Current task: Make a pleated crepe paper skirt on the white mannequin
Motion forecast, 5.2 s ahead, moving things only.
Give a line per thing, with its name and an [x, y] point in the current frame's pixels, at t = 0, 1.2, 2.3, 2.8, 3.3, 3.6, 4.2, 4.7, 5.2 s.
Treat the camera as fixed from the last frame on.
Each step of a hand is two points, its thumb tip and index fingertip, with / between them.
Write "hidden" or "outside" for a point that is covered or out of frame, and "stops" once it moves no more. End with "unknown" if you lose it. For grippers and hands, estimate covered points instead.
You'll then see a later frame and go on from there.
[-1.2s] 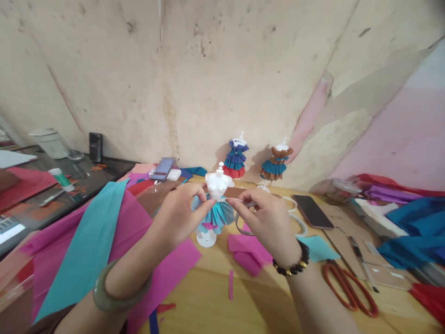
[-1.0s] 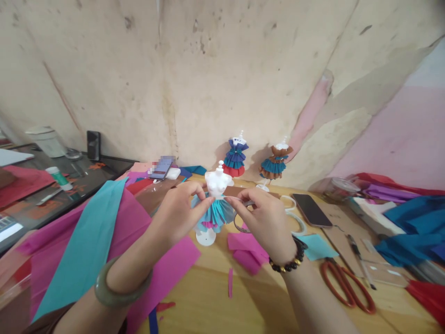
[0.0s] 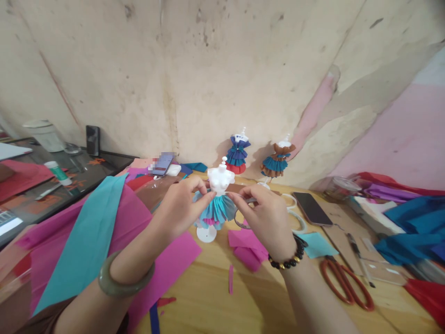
white mannequin with turquoise and pink pleated skirt: [218, 201] [218, 202] [237, 258] [234, 267] [237, 276] [238, 259] [236, 217] [232, 215] [228, 213]
thin tape roll with red-printed core: [245, 216] [245, 216] [272, 255] [270, 260] [270, 273] [267, 251] hidden hidden hidden
left hand: [213, 193]/[204, 201] [211, 193]/[203, 201] [227, 229]/[214, 233] [225, 232]/[213, 233] [228, 239]/[213, 237] [231, 216]/[222, 215] [217, 199]/[222, 203] [231, 202]/[222, 205] [225, 210]/[224, 204]
right hand: [231, 194]/[239, 202] [232, 193]/[240, 202] [246, 238]/[264, 247] [248, 248]/[256, 252] [252, 253]/[272, 267] [252, 238]/[269, 249] [248, 202]/[258, 214] [242, 202]/[252, 216] [236, 206]/[239, 221]

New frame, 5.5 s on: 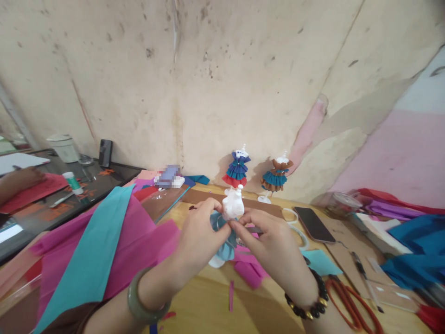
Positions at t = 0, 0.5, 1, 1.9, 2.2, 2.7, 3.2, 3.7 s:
white mannequin with turquoise and pink pleated skirt: [227, 224] [230, 227] [227, 226] [231, 237] [232, 240] [233, 243] [237, 249] [241, 260]
thin tape roll with red-printed core: hidden [262, 258] [263, 268] [266, 254] [269, 257] [272, 269] [276, 267] [283, 277]
left hand: [224, 222]/[223, 216] [227, 221]/[224, 218] [224, 219]/[221, 214] [233, 228]/[222, 219] [237, 231]/[223, 219] [239, 232]/[225, 220] [241, 234]/[229, 220] [251, 241]/[237, 230]
right hand: [234, 222]/[238, 234] [243, 229]/[239, 234] [237, 233]/[241, 224] [244, 231]/[249, 238] [245, 232]/[246, 236] [245, 233]/[247, 236] [247, 238]/[254, 239] [250, 242]/[244, 234]

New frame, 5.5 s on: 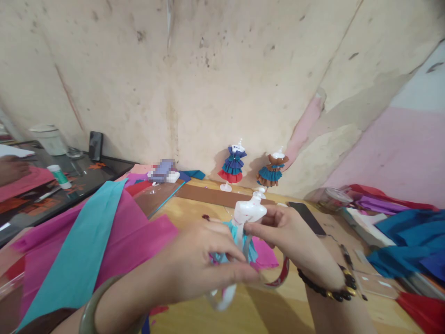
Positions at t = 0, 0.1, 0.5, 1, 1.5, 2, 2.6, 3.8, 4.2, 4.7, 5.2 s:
white mannequin with turquoise and pink pleated skirt: [238, 234] [234, 238] [233, 236] [234, 235] [231, 235] [224, 228] [221, 227] [229, 249] [228, 251] [229, 247] [232, 233]
thin tape roll with red-printed core: [270, 264] [270, 265] [270, 269] [265, 270] [264, 263] [265, 248] [260, 240] [267, 260] [273, 280] [273, 285] [266, 267]
left hand: [253, 269]/[244, 282] [232, 222]/[222, 247] [228, 222]/[227, 217] [229, 225]/[224, 203] [231, 226]/[226, 201] [228, 218]/[217, 194] [225, 216]/[213, 192] [230, 239]/[231, 200] [226, 241]/[234, 199] [230, 238]/[233, 198] [228, 222]/[228, 214]
right hand: [242, 229]/[242, 225] [241, 230]/[241, 226] [240, 229]/[240, 226] [238, 229]/[238, 227] [251, 234]/[245, 233] [252, 224]/[247, 231] [250, 218]/[248, 226] [250, 238]/[249, 247] [242, 246]/[251, 254] [240, 242]/[232, 238] [243, 222]/[236, 219]

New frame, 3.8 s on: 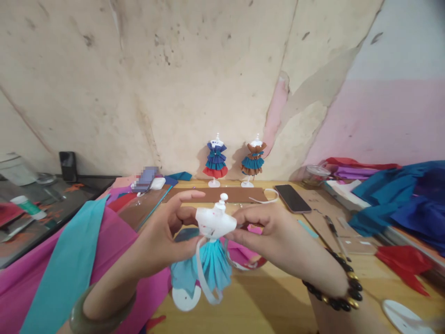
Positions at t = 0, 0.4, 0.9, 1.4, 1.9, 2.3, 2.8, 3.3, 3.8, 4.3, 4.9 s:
white mannequin with turquoise and pink pleated skirt: [208, 249] [206, 251] [208, 247] [212, 232] [213, 219] [212, 225] [212, 226] [196, 213] [202, 218] [201, 227] [195, 220]
thin tape roll with red-printed core: [245, 251] [251, 270] [251, 275] [245, 258] [238, 250] [238, 254] [235, 255] [217, 244] [227, 247] [235, 239] [233, 243]
left hand: [208, 239]/[205, 199] [205, 241]/[206, 198] [209, 238]/[208, 196] [207, 221]/[207, 213] [215, 242]/[227, 251] [205, 219]/[204, 198] [211, 221]/[209, 206] [201, 213]/[192, 193] [202, 217]/[196, 193] [200, 220]/[203, 203] [194, 215]/[198, 206]
right hand: [228, 233]/[228, 243] [219, 243]/[230, 249] [218, 239]/[211, 237] [219, 218]/[215, 217] [219, 215]/[215, 210] [217, 216]/[211, 206] [218, 223]/[202, 205] [210, 228]/[199, 233] [222, 214]/[217, 227] [213, 228]/[228, 235] [218, 218]/[218, 225]

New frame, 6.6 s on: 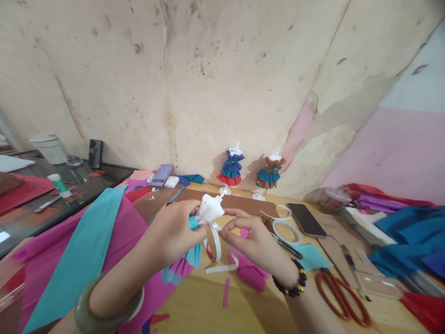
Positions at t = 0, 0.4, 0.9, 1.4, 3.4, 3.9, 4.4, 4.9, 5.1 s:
white mannequin with turquoise and pink pleated skirt: [195, 230] [193, 233] [204, 242] [204, 246] [197, 238] [196, 223] [198, 227] [201, 227] [202, 227]
thin tape roll with red-printed core: [213, 245] [231, 251] [221, 256] [215, 257] [217, 275] [250, 239] [288, 203] stops
black thread snips: [289, 248] [289, 248] [287, 242] [286, 237] [244, 264] [282, 225] [313, 200] [306, 199] [302, 195]
left hand: [202, 223]/[206, 221] [204, 223]/[208, 221] [210, 232]/[215, 231] [210, 239]/[211, 242] [205, 233]/[205, 233] [203, 215]/[204, 208] [204, 217]/[206, 210] [207, 221]/[210, 213] [207, 221]/[209, 218]
right hand: [222, 232]/[221, 240] [224, 243]/[226, 251] [269, 243]/[262, 243] [297, 244]/[289, 239] [234, 257]/[239, 276] [276, 227]/[281, 246] [308, 193]/[305, 193] [296, 193]/[298, 191] [294, 199]/[295, 196]

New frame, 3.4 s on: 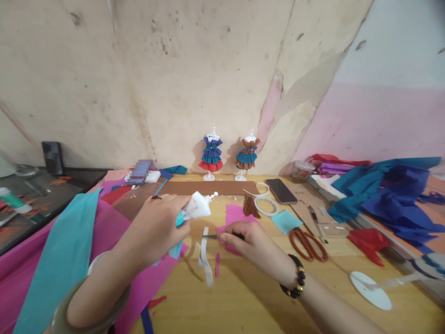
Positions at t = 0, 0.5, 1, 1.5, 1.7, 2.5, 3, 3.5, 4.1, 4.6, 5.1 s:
white mannequin with turquoise and pink pleated skirt: [181, 225] [177, 212] [180, 215] [184, 214] [184, 215] [185, 215] [180, 226] [180, 235] [176, 238] [178, 252] [165, 225]
thin tape roll with red-printed core: [204, 253] [232, 216] [264, 180] [265, 183] [266, 181] [273, 190] [224, 204] [213, 223] [214, 233] [215, 241] [274, 190]
black thread snips: [225, 238] [255, 198] [283, 173] [278, 174] [275, 171] [275, 172] [239, 193] [214, 222] [266, 246] [271, 254] [277, 263]
left hand: [188, 219]/[188, 220] [184, 203]/[185, 196] [185, 205]/[186, 198] [189, 208]/[191, 200] [189, 208]/[191, 205] [187, 208]/[188, 210] [185, 207]/[193, 201] [186, 213]/[201, 205] [185, 217]/[201, 211] [181, 225]/[198, 223] [162, 205]/[179, 199]
right hand: [218, 235]/[225, 250] [252, 201]/[258, 217] [279, 168]/[277, 168] [270, 170]/[272, 168] [269, 176]/[271, 173] [273, 177]/[272, 172] [248, 199]/[239, 197] [234, 228]/[221, 224] [278, 250]/[268, 245] [214, 234]/[210, 243] [267, 188]/[268, 184]

